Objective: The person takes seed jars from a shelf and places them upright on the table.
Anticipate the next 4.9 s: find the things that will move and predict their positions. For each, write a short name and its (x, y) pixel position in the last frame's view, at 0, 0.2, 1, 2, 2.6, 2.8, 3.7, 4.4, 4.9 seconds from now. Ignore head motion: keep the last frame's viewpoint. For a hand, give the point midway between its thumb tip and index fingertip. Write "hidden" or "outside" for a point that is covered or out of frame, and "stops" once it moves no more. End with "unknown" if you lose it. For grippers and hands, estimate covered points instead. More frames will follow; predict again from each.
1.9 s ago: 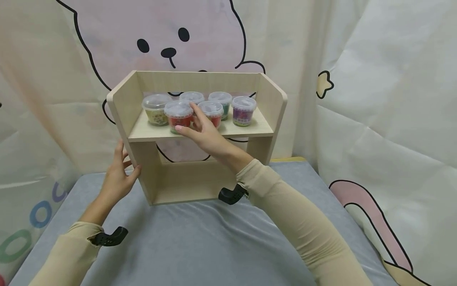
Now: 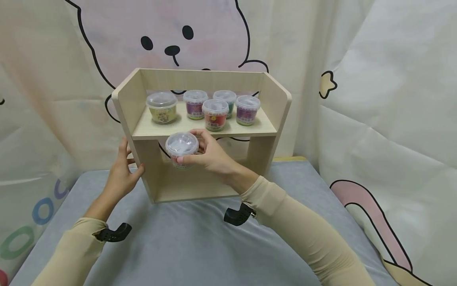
seed jar with red label: (183, 149) (183, 162) (178, 194) (162, 212) stops
right hand: (186, 146) (188, 161) (180, 195) (163, 213) (165, 211) (171, 206) (203, 183) (233, 131) (233, 108)

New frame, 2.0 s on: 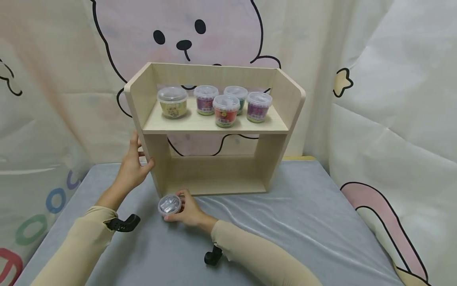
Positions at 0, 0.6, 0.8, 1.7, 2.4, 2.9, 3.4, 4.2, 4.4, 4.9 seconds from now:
right hand: (171, 207) (173, 206) (178, 201) (211, 180) (244, 128) (244, 104) (238, 100) (232, 103) (232, 103) (231, 106)

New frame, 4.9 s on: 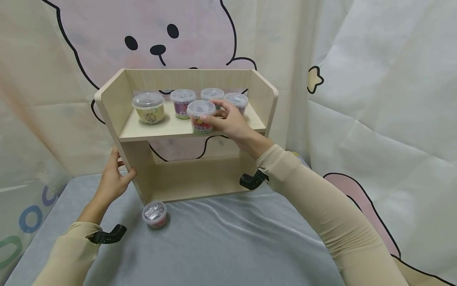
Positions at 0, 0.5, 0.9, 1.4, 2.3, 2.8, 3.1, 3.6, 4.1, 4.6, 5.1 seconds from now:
seed jar with red label: (201, 117) (195, 127) (190, 145) (187, 164) (180, 194) (178, 203) (178, 206) (178, 210) stops
right hand: (207, 108) (202, 118) (198, 138) (194, 160) (185, 191) (184, 200) (184, 205) (185, 208) (186, 210) (186, 210) (192, 201)

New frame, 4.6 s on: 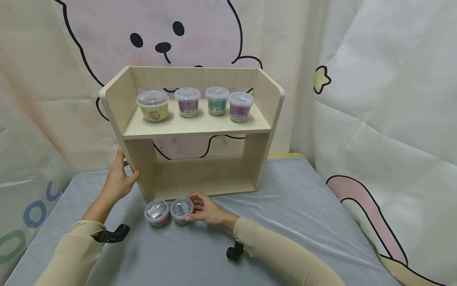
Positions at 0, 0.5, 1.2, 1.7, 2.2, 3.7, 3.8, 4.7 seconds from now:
right hand: (188, 209) (195, 200) (190, 187) (184, 171) (179, 143) (156, 99) (152, 101) (157, 104)

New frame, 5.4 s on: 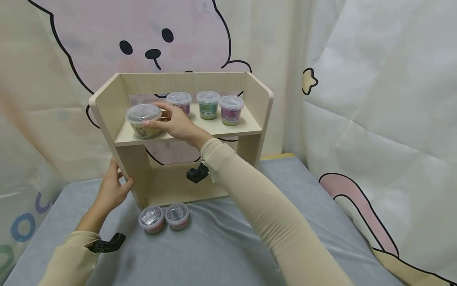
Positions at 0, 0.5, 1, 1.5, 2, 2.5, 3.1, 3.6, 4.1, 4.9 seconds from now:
wide seed jar with yellow label: (144, 121) (155, 126) (177, 136) (189, 148) (194, 161) (198, 171) (202, 184) (203, 198) (202, 204) (201, 209)
right hand: (149, 113) (161, 118) (186, 128) (198, 141) (203, 155) (205, 167) (209, 180) (210, 194) (210, 199) (208, 206)

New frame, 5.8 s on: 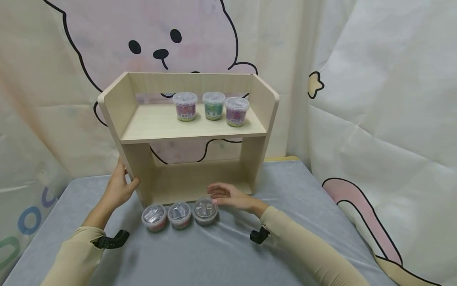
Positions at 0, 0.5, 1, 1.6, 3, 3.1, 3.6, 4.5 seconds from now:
right hand: (213, 196) (211, 185) (204, 174) (203, 144) unknown

